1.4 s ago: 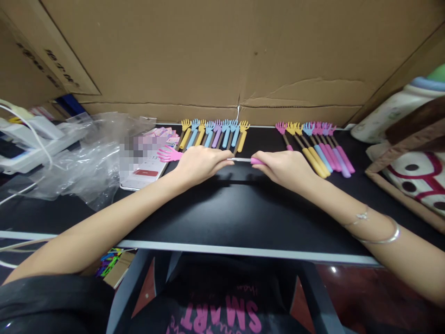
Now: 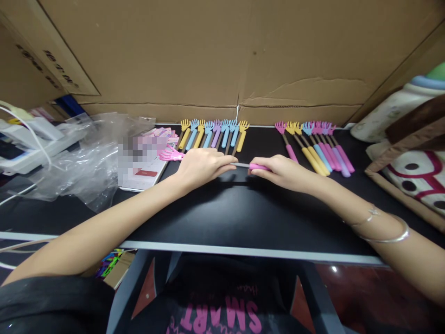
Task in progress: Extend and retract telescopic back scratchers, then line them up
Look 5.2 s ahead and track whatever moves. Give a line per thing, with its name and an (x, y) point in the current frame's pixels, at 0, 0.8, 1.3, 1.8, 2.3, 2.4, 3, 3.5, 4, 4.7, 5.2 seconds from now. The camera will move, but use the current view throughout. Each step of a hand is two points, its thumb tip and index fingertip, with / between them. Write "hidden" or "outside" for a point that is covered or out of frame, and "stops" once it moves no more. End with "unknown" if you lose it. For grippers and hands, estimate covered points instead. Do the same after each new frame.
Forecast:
pink telescopic back scratcher: (238, 164) (233, 155) (233, 151) (232, 154) (232, 155) (232, 155) (234, 159) (237, 165) (234, 162) (235, 160) (236, 171)
left hand: (236, 168)/(233, 160) (224, 156)/(229, 152) (223, 152)/(225, 148) (226, 155)/(228, 154) (226, 157)/(230, 154) (227, 157)/(230, 153) (230, 159)/(231, 154) (233, 166)/(230, 160) (233, 164)/(228, 161) (235, 162)/(226, 160) (240, 174)/(224, 169)
right hand: (250, 172)/(253, 176) (258, 162)/(258, 165) (259, 157)/(261, 153) (258, 157)/(262, 151) (255, 159)/(257, 156) (254, 160)/(254, 158) (251, 169)/(250, 175) (253, 172)/(255, 184) (251, 168)/(254, 167) (249, 167)/(258, 166) (249, 180)/(254, 195)

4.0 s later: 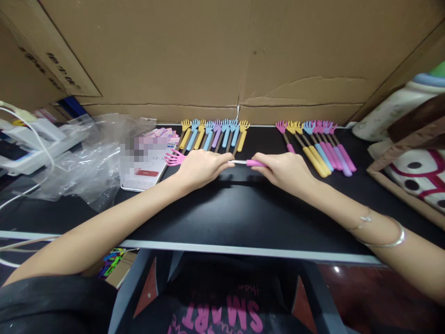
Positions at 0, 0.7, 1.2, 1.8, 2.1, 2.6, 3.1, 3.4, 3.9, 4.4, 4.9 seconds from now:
pink telescopic back scratcher: (235, 161) (236, 160) (237, 171) (237, 164) (234, 158) (233, 151) (233, 156) (234, 160) (235, 163) (238, 166) (235, 155)
left hand: (234, 164)/(229, 161) (236, 162)/(227, 160) (241, 174)/(225, 168) (235, 167)/(229, 163) (227, 161)/(228, 156) (225, 154)/(220, 153) (229, 158)/(220, 156) (231, 163)/(219, 160) (231, 166)/(217, 162) (237, 168)/(224, 179) (234, 160)/(220, 159)
right hand: (252, 167)/(255, 166) (250, 166)/(259, 166) (250, 180)/(255, 194) (251, 172)/(258, 175) (254, 164)/(262, 162) (258, 156)/(262, 155) (256, 158)/(264, 163) (256, 161)/(268, 175) (256, 161)/(267, 177) (255, 165)/(272, 166) (255, 159)/(268, 160)

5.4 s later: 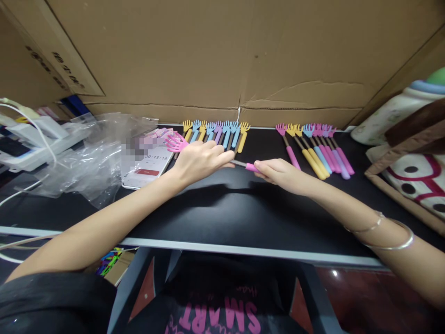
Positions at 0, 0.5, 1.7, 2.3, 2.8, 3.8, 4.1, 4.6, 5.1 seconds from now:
pink telescopic back scratcher: (235, 162) (236, 163) (237, 166) (235, 165) (236, 168) (238, 172) (238, 169) (240, 170) (238, 166)
left hand: (234, 164)/(221, 161) (235, 164)/(219, 160) (236, 169)/(223, 173) (236, 169)/(225, 167) (238, 169)/(223, 167) (240, 175)/(228, 183) (239, 173)/(229, 176) (237, 169)/(225, 168) (234, 168)/(228, 166)
right hand: (253, 162)/(267, 178) (254, 164)/(263, 178) (251, 169)/(265, 169) (249, 170)/(258, 168) (246, 174)/(252, 186) (247, 171)/(259, 175) (247, 172)/(260, 173) (245, 178)/(261, 182) (248, 174)/(264, 178)

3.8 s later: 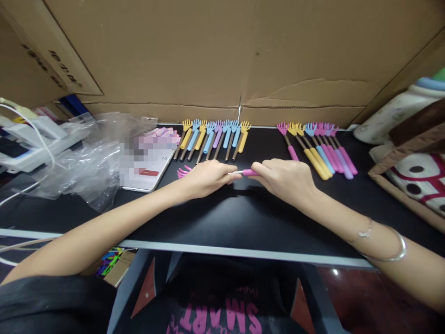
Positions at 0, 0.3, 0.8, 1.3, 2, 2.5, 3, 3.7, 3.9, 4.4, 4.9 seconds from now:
pink telescopic back scratcher: (238, 173) (239, 169) (240, 170) (239, 166) (237, 162) (236, 170) (238, 163) (241, 171) stops
left hand: (241, 176)/(228, 183) (240, 173)/(229, 177) (238, 170)/(225, 168) (234, 168)/(228, 166) (228, 165)/(218, 162) (231, 175)/(214, 183) (232, 167)/(222, 166) (231, 170)/(224, 169) (232, 171)/(224, 170) (234, 172)/(222, 174) (237, 173)/(222, 182)
right hand: (248, 172)/(260, 175) (248, 172)/(261, 173) (246, 178)/(262, 182) (249, 175)/(266, 178) (257, 166)/(268, 167) (255, 170)/(269, 171) (258, 166)/(271, 166) (258, 179)/(272, 186) (256, 179)/(271, 186) (256, 174)/(266, 174) (255, 170)/(270, 170)

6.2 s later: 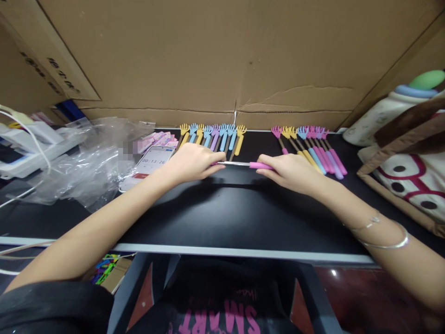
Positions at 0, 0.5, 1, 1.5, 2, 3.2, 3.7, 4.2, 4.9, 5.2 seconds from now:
pink telescopic back scratcher: (234, 163) (234, 164) (235, 166) (236, 168) (240, 177) (237, 180) (234, 181) stops
left hand: (223, 166)/(216, 163) (223, 163)/(215, 162) (227, 168)/(218, 166) (218, 173)/(213, 167) (205, 174)/(208, 177) (206, 170)/(193, 175) (204, 172)/(189, 176) stops
right hand: (257, 170)/(264, 170) (254, 173)/(260, 177) (255, 172)/(262, 174) (258, 172)/(263, 170) (260, 182)/(267, 181) (269, 187)/(273, 183) (267, 187)/(272, 184) (274, 187)/(276, 184) (277, 188)/(278, 185) (278, 189)/(281, 187)

